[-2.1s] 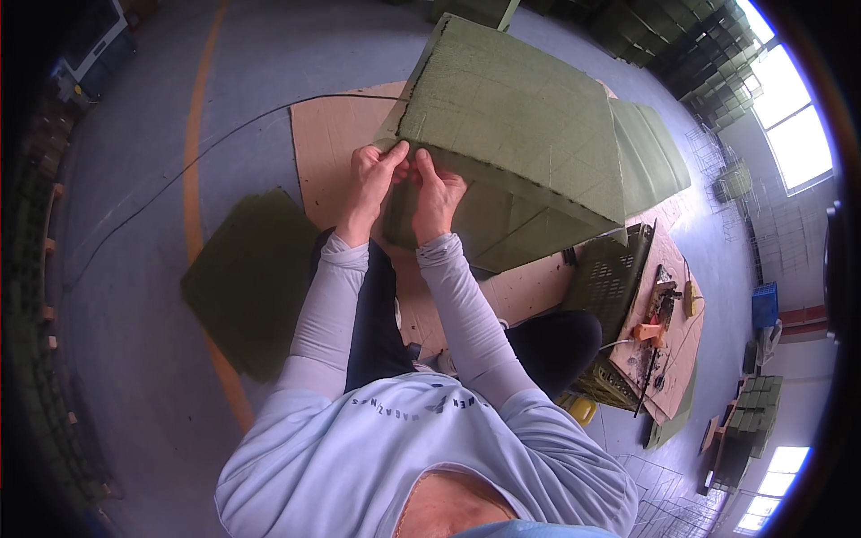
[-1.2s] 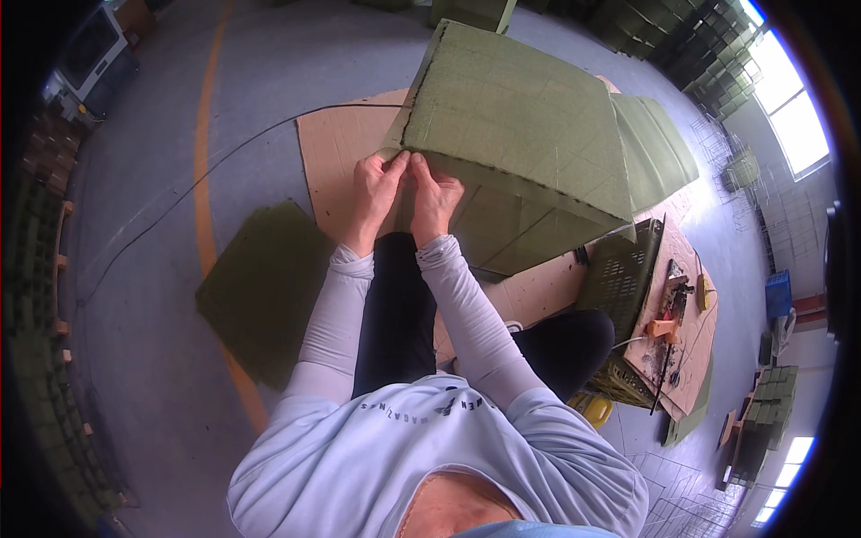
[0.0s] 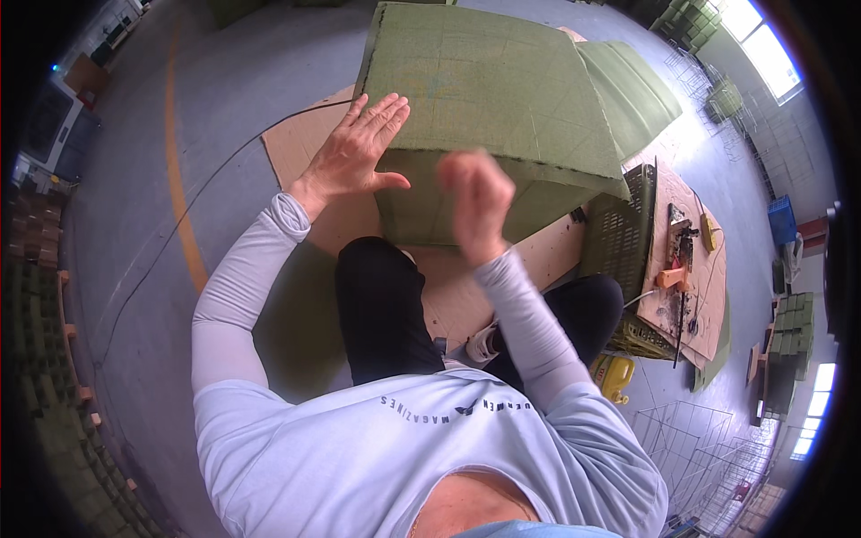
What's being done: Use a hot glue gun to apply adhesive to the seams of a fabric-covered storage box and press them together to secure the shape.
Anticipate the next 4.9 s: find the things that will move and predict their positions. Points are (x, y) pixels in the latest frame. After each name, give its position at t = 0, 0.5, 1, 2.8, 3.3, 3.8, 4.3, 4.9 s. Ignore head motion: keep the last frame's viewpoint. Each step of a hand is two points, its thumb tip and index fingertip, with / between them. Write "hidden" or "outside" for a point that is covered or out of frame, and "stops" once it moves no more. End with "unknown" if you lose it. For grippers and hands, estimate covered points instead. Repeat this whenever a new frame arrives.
left hand: (412, 189)/(410, 104) (421, 186)/(406, 103) (440, 169)/(437, 97) (560, 189)/(558, 116) (546, 175)/(543, 102) (500, 143)/(485, 77) (394, 108)/(389, 75) (361, 72)/(370, 53)
right hand: (445, 157)/(436, 163) (408, 145)/(438, 103) (455, 158)/(472, 103) (619, 141)/(638, 115) (623, 136)/(633, 112) (555, 135)/(582, 99) (527, 133)/(546, 100) (597, 152)/(620, 130)

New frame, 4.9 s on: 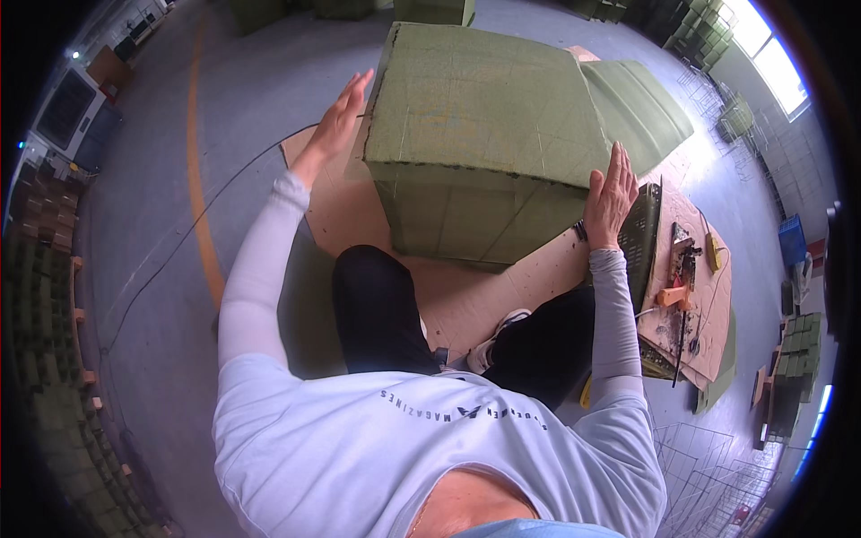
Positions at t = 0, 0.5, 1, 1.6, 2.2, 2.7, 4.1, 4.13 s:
green fabric-covered wire box: (482, 141) (480, 133) (473, 135) (476, 155) (455, 133) stops
left hand: (361, 93)/(371, 73) (419, 41)/(403, 28) (374, 29)/(363, 43) (317, 113)/(308, 113) (311, 118)/(305, 121) (331, 103)/(299, 93) (549, 208)/(560, 181) (553, 210)/(564, 185)
right hand: (588, 167)/(610, 143) (609, 172)/(619, 155) (621, 142)/(630, 128) (600, 177)/(604, 156) (597, 136)/(583, 126) (613, 162)/(587, 154) (664, 291)/(668, 298) (670, 299)/(673, 302)

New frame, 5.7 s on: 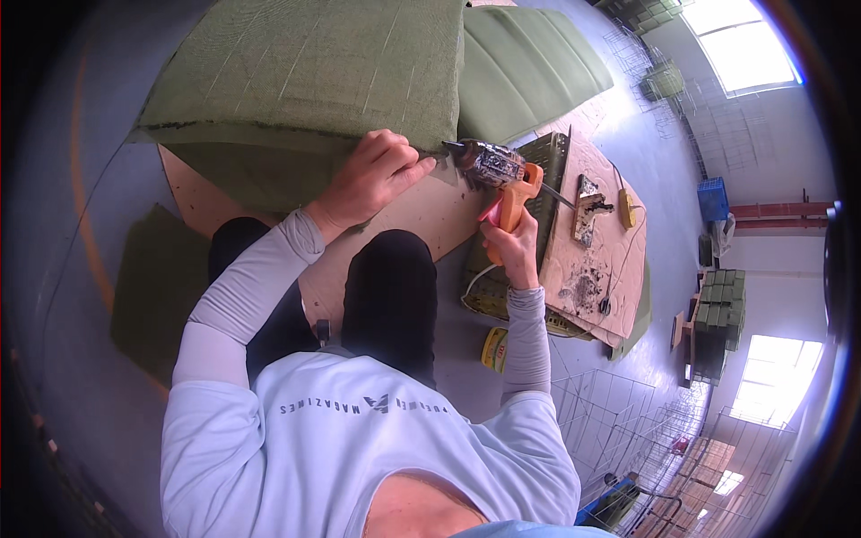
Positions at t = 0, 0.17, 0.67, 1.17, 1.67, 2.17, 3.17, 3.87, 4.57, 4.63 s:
orange hot glue gun: (509, 178) (510, 182) (509, 176) (507, 181) (506, 186) (505, 158) (503, 121) (510, 177) (501, 87) (500, 80)

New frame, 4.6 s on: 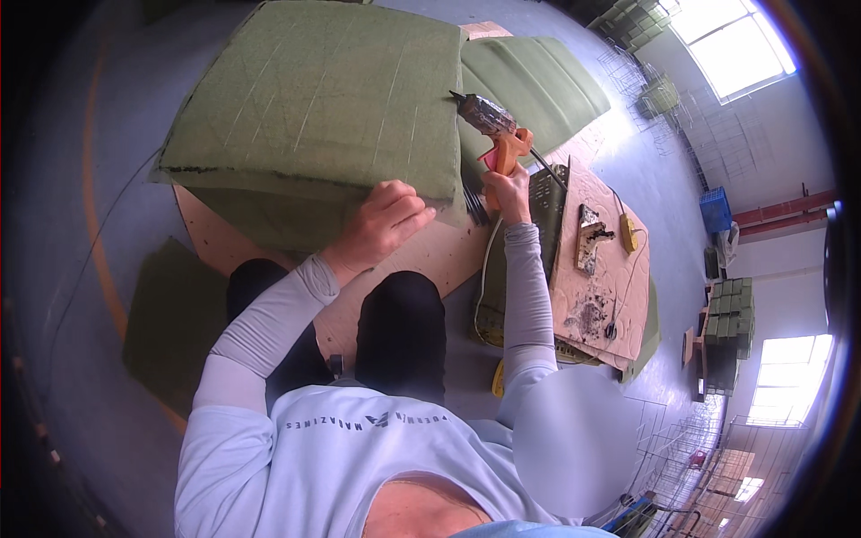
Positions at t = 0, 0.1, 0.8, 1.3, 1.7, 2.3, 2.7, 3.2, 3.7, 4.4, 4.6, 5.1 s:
green fabric-covered wire box: (326, 124) (326, 124) (326, 124) (326, 124) (326, 124) (326, 124) (326, 124) (326, 124) (326, 124) (319, 119) (333, 98) (340, 87)
orange hot glue gun: (499, 130) (498, 124) (496, 73) (507, 151) (525, 241) (525, 267) (573, 287) (667, 318) (582, 294) (506, 176) (532, 95) (540, 47)
left hand: (418, 222)/(431, 214) (419, 223)/(431, 214) (422, 230)/(433, 216) (421, 220)/(430, 211) (455, 216)/(458, 191) (498, 225)/(492, 161) (467, 231)/(462, 181) (405, 174)/(390, 106) (302, 197)/(280, 136) (194, 114)/(195, 86) (226, 35)/(232, 10) outside
right hand: (485, 173)/(492, 168) (485, 166)/(492, 162) (484, 107)/(490, 106) (495, 195)/(498, 189) (499, 273)/(503, 266) (500, 303)/(504, 292) (538, 319)/(543, 307) (625, 325)/(630, 325) (543, 303)/(546, 295) (451, 179)/(463, 167) (479, 93)/(500, 88) (498, 40)/(497, 30)

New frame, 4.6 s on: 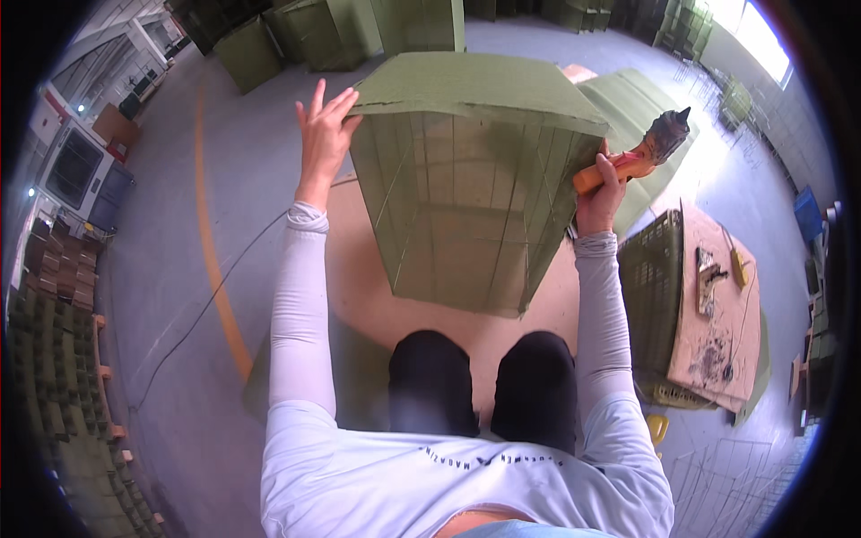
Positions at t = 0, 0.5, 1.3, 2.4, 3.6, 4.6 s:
green fabric-covered wire box: (471, 175) (473, 162) (479, 166) (466, 189) (459, 205) (459, 205)
orange hot glue gun: (643, 155) (638, 104) (639, 103) (635, 217) (702, 342) (694, 298)
left hand: (357, 115)/(356, 91) (429, 48)/(431, 45) (457, 48)/(456, 47) (431, 188)/(430, 177) (436, 260)/(431, 219) (441, 254)/(443, 228)
right hand: (599, 160)/(614, 151) (602, 102)/(597, 91) (601, 104)/(598, 92) (586, 222)/(597, 214) (672, 345)/(680, 342) (697, 297)/(703, 313)

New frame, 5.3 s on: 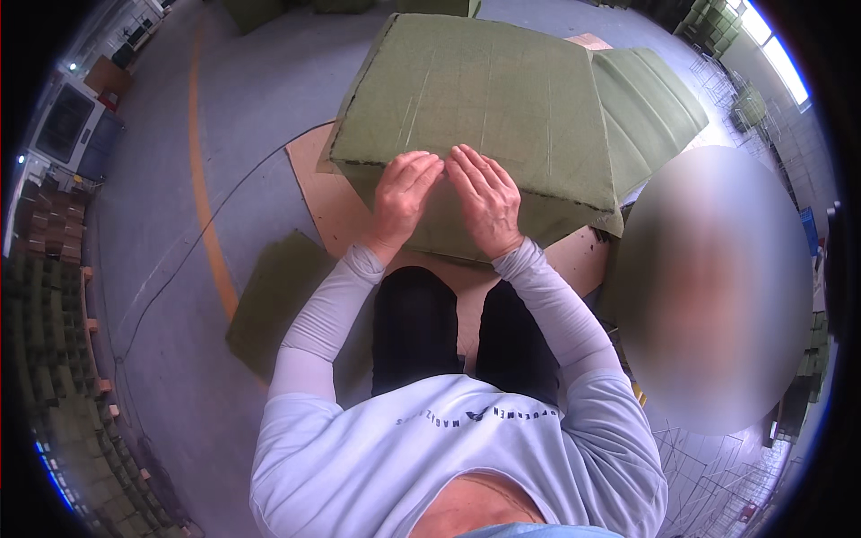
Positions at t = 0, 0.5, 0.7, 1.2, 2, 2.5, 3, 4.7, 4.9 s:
green fabric-covered wire box: (471, 134) (471, 134) (471, 134) (471, 134) (472, 142) (508, 146) (518, 142) stops
left hand: (436, 176)/(441, 161) (413, 177)/(424, 152) (399, 172)/(404, 146) (366, 159)/(359, 130) (311, 123)/(338, 112) (383, 169)/(383, 126) (443, 201)/(438, 156) (511, 207)/(518, 191) (511, 209)/(516, 190)
right hand: (460, 185)/(454, 160) (451, 185)/(443, 156) (458, 185)/(455, 151) (490, 188)/(495, 147) (609, 188)/(621, 167) (596, 167)/(613, 135) (524, 191)/(547, 147) (547, 209)/(552, 194) (544, 209)/(549, 192)

